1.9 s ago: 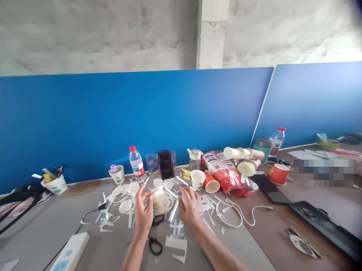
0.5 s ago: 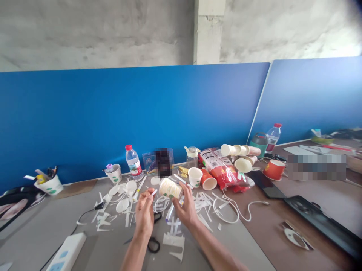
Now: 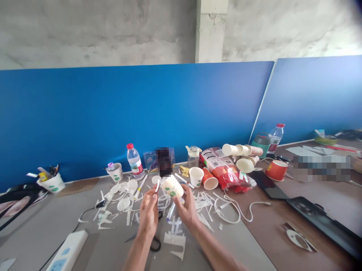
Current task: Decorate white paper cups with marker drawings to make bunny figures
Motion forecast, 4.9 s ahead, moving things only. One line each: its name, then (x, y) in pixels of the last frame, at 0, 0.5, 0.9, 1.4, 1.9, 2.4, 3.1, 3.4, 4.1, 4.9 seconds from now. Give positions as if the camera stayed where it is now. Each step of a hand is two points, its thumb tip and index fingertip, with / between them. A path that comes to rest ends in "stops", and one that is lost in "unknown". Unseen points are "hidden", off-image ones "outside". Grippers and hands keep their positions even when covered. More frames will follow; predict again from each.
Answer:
white paper cup with green logo: (173, 188) (169, 191) (167, 192) (163, 193) (154, 197) (164, 199) (170, 197) stops
left hand: (156, 192)/(154, 190) (157, 193)/(154, 194) (159, 193)/(156, 196) (151, 192)/(147, 183) (147, 194)/(150, 183) (164, 198)/(160, 185) (156, 194)/(155, 198) (160, 195)/(158, 201) stops
right hand: (174, 195)/(178, 187) (173, 194)/(173, 191) (171, 196)/(171, 192) (170, 200)/(167, 195) (181, 189)/(180, 189) (169, 202)/(166, 190) (167, 201)/(172, 187) (166, 203)/(172, 188) stops

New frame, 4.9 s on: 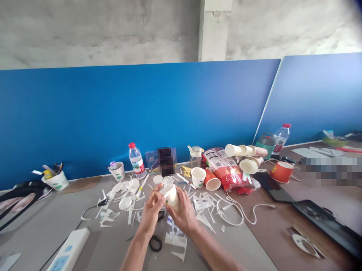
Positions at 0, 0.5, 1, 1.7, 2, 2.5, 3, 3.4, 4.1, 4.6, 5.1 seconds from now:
left hand: (164, 195)/(160, 203) (164, 195)/(159, 203) (163, 194)/(159, 202) (163, 194)/(158, 202) (163, 194)/(158, 202) (162, 194)/(158, 201) (162, 193)/(158, 201) (163, 193)/(158, 200) (164, 192)/(159, 197) (162, 191)/(161, 194) (161, 191)/(161, 194)

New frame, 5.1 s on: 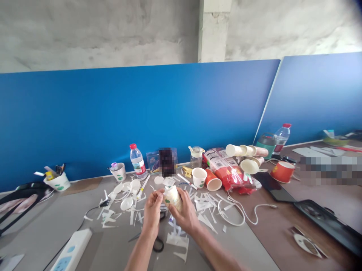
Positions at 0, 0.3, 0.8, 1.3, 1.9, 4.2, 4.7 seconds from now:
white paper cup with green logo: (173, 198) (173, 198) (173, 199) (172, 198) (173, 197) (164, 195) (169, 197)
left hand: (162, 191)/(162, 194) (162, 192)/(162, 194) (162, 192)/(157, 190) (163, 191)/(162, 192) (162, 191)/(161, 196) (172, 197)/(160, 187) (175, 199)/(169, 190)
right hand: (172, 204)/(173, 190) (172, 204)/(173, 190) (173, 202)/(174, 189) (172, 202)/(175, 188) (173, 201)/(176, 187) (178, 195)/(175, 195) (182, 187)/(179, 194)

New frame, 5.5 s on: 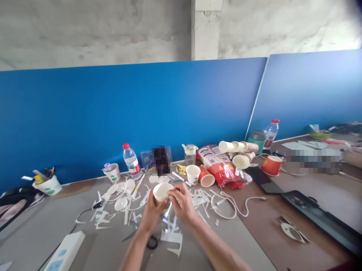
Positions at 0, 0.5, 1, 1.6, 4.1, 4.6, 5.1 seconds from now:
white paper cup with green logo: (163, 196) (164, 197) (162, 198) (164, 200) (156, 191) (157, 193) (158, 187)
left hand: (169, 196)/(163, 188) (167, 195)/(164, 188) (164, 194)/(163, 188) (165, 195)/(165, 189) (158, 194)/(154, 188) (157, 193)/(151, 186) (154, 193)/(146, 184)
right hand: (172, 195)/(165, 195) (174, 196)/(168, 192) (173, 195)/(168, 189) (173, 196)/(169, 187) unknown

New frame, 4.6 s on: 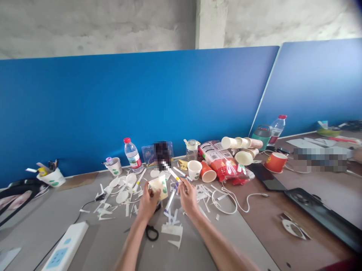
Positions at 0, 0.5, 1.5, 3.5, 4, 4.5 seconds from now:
white marker with purple end: (170, 199) (170, 199) (176, 186) (182, 181) (185, 179) (170, 191)
purple marker cap: (166, 210) (166, 210) (172, 199) (178, 197) (170, 208) (170, 208)
left hand: (158, 187)/(152, 181) (155, 187)/(146, 179) (166, 190)/(168, 190) (177, 202)/(178, 203) (151, 184)/(155, 189) (155, 187)/(148, 181)

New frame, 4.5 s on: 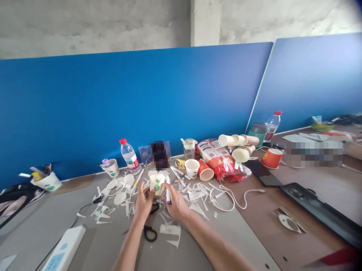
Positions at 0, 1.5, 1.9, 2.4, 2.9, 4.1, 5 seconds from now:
white paper cup with green logo: (157, 184) (159, 193) stops
white marker with purple end: (168, 191) (178, 205) (178, 204) (179, 204) (181, 203) (181, 200) (183, 198)
left hand: (153, 188)/(146, 182) (160, 190)/(164, 185) (162, 191)/(165, 185) (163, 192)/(165, 185) (162, 192)/(165, 184) (161, 193)/(164, 185) (159, 192)/(165, 185)
right hand: (164, 199)/(159, 188) (169, 196)/(163, 195) (170, 195)/(165, 192) (170, 196)/(166, 192) (171, 193)/(167, 192) (172, 191)/(169, 192) (174, 189)/(170, 191)

